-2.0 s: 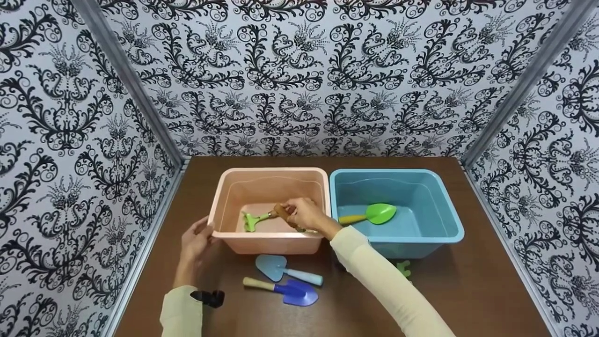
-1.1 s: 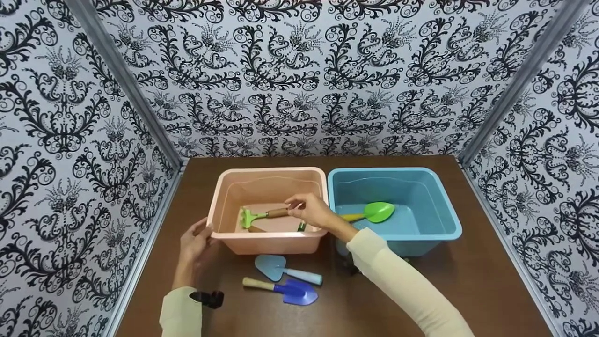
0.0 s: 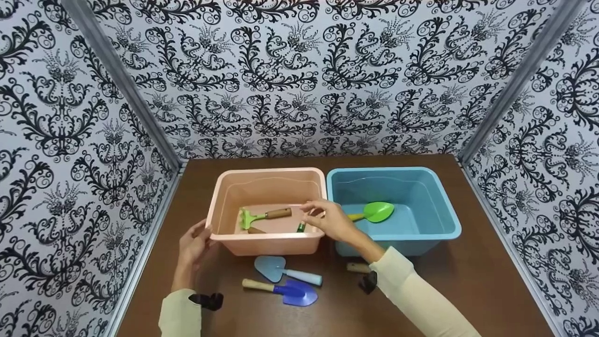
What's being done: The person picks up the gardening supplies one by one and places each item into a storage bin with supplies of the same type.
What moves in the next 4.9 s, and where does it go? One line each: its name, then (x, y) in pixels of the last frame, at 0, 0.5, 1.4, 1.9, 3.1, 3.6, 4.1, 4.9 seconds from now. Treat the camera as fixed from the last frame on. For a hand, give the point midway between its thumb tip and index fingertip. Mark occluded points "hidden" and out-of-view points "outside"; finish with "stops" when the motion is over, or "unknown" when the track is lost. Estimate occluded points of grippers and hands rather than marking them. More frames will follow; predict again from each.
green hand rake with wooden handle: (367, 269) (367, 269) (367, 269) (367, 269) (367, 269) (367, 269) (384, 270) (383, 270)
right hand: (302, 216) (311, 222) (335, 238) (341, 249) (364, 262) (365, 267) (362, 271) (365, 272)

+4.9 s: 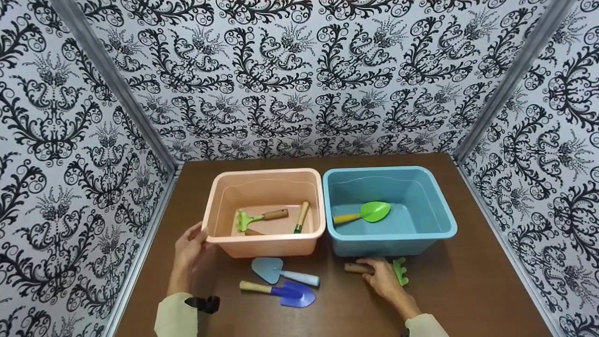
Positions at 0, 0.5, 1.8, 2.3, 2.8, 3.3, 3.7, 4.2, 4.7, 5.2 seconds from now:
green hand rake with wooden handle: (376, 271) (376, 270) (366, 272) (358, 269) (350, 266) (345, 263) (341, 258) (335, 250) (332, 243) (330, 235)
right hand: (362, 272) (365, 271) (356, 276) (347, 272) (339, 268) (333, 264) (330, 260) (324, 249) (322, 235) (322, 226)

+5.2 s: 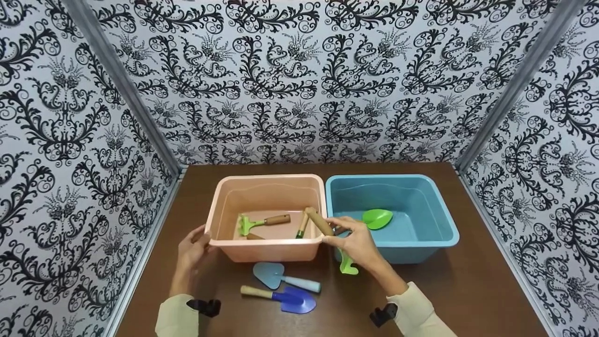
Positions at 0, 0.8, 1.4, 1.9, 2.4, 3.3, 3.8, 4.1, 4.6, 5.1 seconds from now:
green hand rake with wooden handle: (332, 240) (329, 230) (328, 220) (325, 210) (323, 201) (317, 197) (309, 202) (305, 206) (297, 202) (290, 201)
right hand: (325, 231) (323, 220) (324, 209) (325, 198) (327, 190) (321, 187) (311, 192) (305, 200) (291, 196) (281, 196)

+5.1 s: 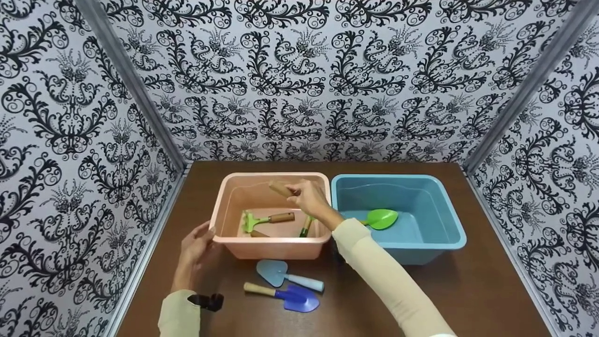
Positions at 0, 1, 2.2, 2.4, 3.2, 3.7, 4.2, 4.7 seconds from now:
green hand rake with wooden handle: (296, 199) (294, 215) (274, 227) stops
right hand: (287, 195) (287, 217) (289, 211) (288, 209) (300, 210) (309, 216) (320, 226) (339, 225)

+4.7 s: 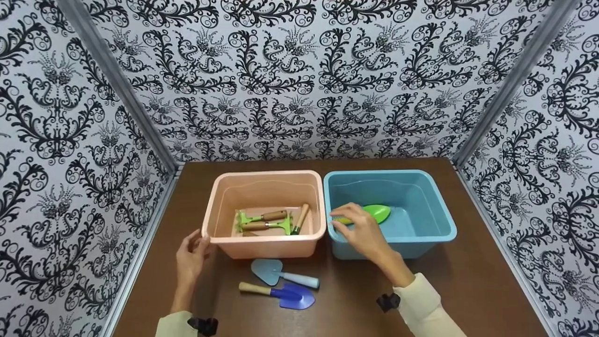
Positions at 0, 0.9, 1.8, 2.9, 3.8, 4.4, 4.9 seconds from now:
left hand: (204, 236) (220, 260) (245, 281) (255, 293) (256, 296) (262, 298) (263, 300)
right hand: (332, 221) (387, 217) (432, 218) (453, 221) (451, 228) stops

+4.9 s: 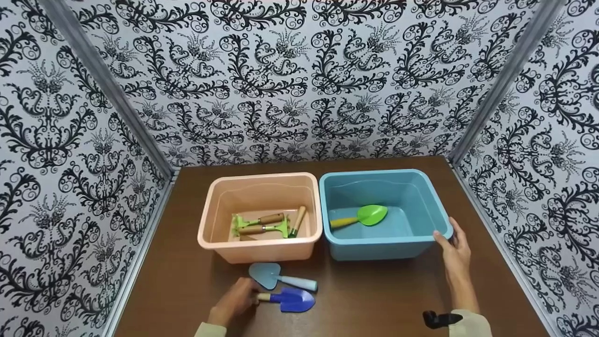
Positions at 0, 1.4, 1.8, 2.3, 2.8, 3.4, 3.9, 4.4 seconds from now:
dark blue shovel with wooden handle: (278, 299) (281, 300) (283, 291) (286, 287) (293, 285) (298, 280) (305, 266) (312, 254)
left hand: (261, 304) (264, 310) (264, 301) (268, 296) (274, 290) (278, 283) (283, 270) (293, 261)

